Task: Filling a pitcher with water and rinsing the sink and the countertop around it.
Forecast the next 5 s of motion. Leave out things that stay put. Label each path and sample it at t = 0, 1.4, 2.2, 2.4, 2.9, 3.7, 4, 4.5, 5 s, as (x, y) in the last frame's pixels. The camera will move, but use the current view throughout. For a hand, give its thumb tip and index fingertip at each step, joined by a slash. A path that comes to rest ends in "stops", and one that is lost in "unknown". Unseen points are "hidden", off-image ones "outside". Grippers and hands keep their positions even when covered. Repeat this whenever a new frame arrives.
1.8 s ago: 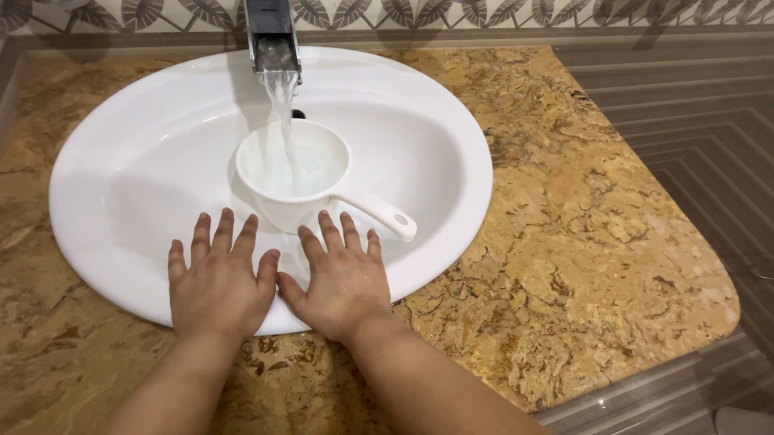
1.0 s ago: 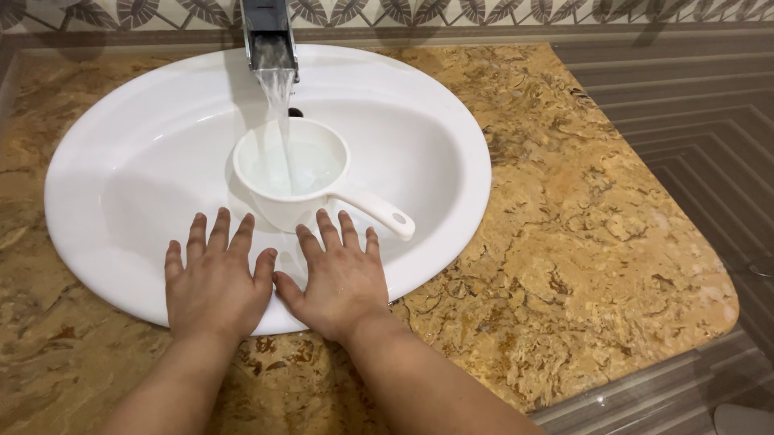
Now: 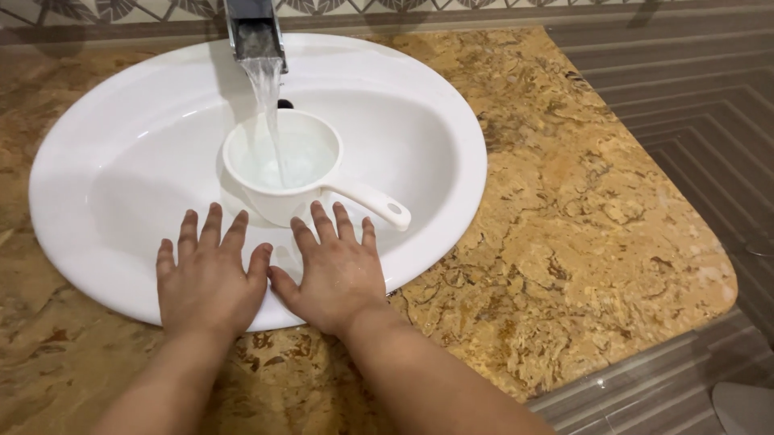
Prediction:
white plastic pitcher with handle: (283, 166) (283, 166) (283, 166) (283, 166) (283, 166) (283, 166) (281, 163) (278, 187) (144, 145)
left hand: (265, 249)/(239, 215) (268, 249)/(240, 215) (264, 247)/(239, 204) (253, 187)/(239, 140) (246, 82)/(212, 36) (288, 177)/(269, 133) (288, 196)/(270, 155) (221, 179)/(193, 129) (66, 141)/(20, 85)
right hand: (275, 273)/(300, 218) (277, 271)/(301, 217) (276, 265)/(292, 218) (256, 171)/(247, 126) (208, 14)/outside (306, 186)/(341, 158) (310, 211)/(342, 156) (301, 214)/(325, 215) (161, 150)/(226, 151)

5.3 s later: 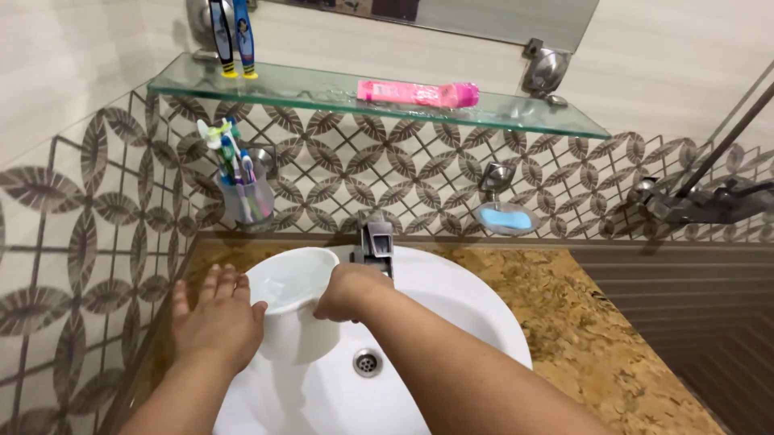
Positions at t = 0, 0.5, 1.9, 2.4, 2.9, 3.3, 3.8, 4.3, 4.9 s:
white plastic pitcher with handle: (294, 302) (296, 265) (302, 248) (293, 261) (297, 258) (278, 271) (260, 271) (240, 289) (224, 307)
left hand: (257, 302)/(238, 274) (244, 268)/(229, 251) (250, 270)/(238, 253) (246, 268)/(235, 251) (235, 277)/(221, 262) (223, 289)/(208, 275) (212, 289)/(198, 275) (200, 309)/(186, 296) (196, 344)/(178, 314)
right hand: (315, 317)/(340, 309) (317, 256)/(338, 249) (322, 229)/(344, 223) (309, 238)/(325, 233) (309, 232)/(323, 225) (290, 241)/(299, 233) (271, 239)/(275, 227) (258, 261)/(259, 239) (246, 270)/(240, 243)

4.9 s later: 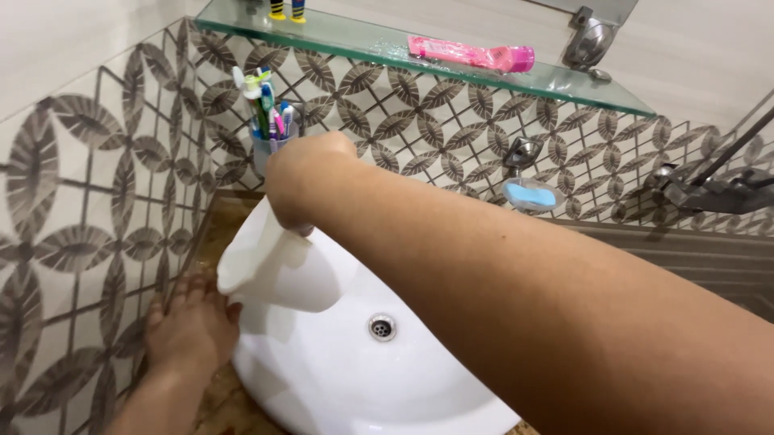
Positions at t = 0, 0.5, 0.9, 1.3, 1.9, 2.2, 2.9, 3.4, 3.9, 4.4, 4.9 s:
white plastic pitcher with handle: (281, 262) (321, 327) (344, 391) outside (294, 410) (275, 381) outside outside outside (286, 263) (266, 283)
left hand: (234, 300)/(213, 270) (252, 357)/(223, 328) (245, 414)/(210, 385) outside/(198, 414) outside/(179, 397) (208, 425)/(174, 378) outside/(215, 394) outside/(282, 428) outside/(255, 415) (231, 350)/(207, 318) (231, 332)/(203, 307)
right hand: (311, 226)/(300, 200) (351, 283)/(335, 248) (376, 329)/(352, 293) (363, 370)/(342, 340) (310, 331)/(296, 314) (298, 320)/(288, 303) (345, 371)/(331, 354) (460, 415)/(442, 383) (388, 380)/(379, 355) (234, 269)/(225, 244) (246, 240)/(245, 230)

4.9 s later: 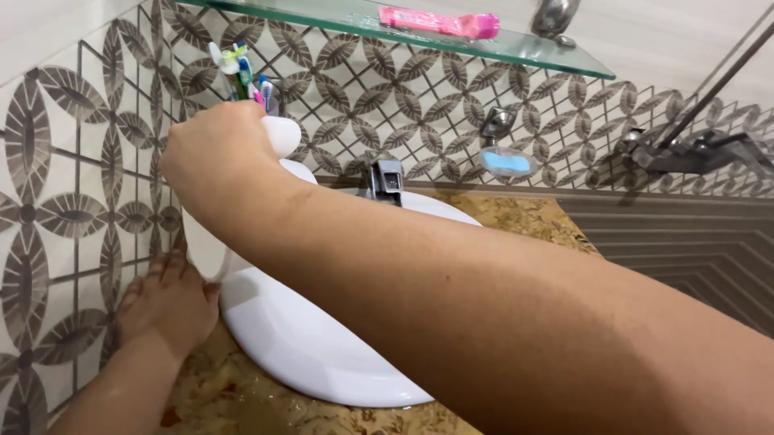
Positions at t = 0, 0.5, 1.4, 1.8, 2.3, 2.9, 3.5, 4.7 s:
white plastic pitcher with handle: (236, 224) (291, 286) (561, 328) (630, 314) (591, 287) (491, 289) (410, 310) (372, 281)
left hand: (213, 284)/(186, 263) (265, 342)/(239, 309) (517, 382)/(491, 337) (571, 375)/(550, 332) (528, 342)/(512, 299) (450, 331)/(428, 299) (397, 351)/(365, 323) (366, 297)/(343, 277)
right hand: (214, 183)/(214, 176) (301, 247)/(300, 248) (654, 329)/(652, 327) (727, 330)/(724, 326) (681, 330)/(680, 325) (570, 306)/(561, 300) (476, 333)/(465, 305) (384, 210)/(381, 200)

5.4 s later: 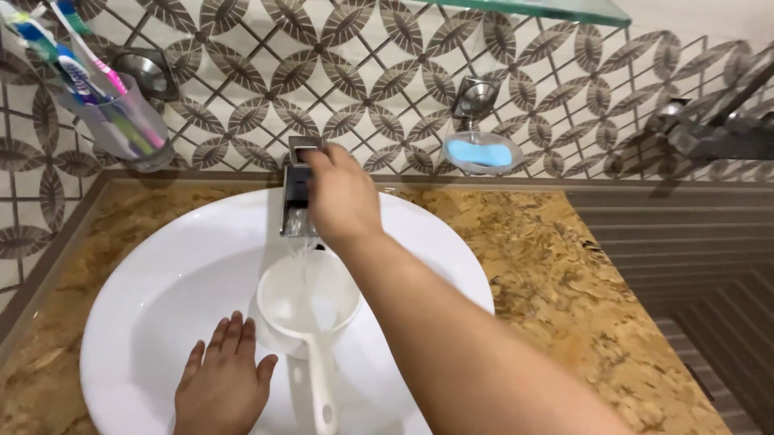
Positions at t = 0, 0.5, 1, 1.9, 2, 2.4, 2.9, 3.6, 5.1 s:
left hand: (270, 358)/(245, 322) (290, 417)/(263, 372) (294, 423)/(278, 366) (292, 418)/(282, 362) (292, 420)/(281, 364) (293, 415)/(282, 360) (294, 416)/(282, 362) (294, 415)/(283, 358) (298, 415)/(286, 357)
right hand: (317, 185)/(299, 159) (354, 406)/(377, 368) (347, 419)/(365, 376) (346, 425)/(355, 371) stops

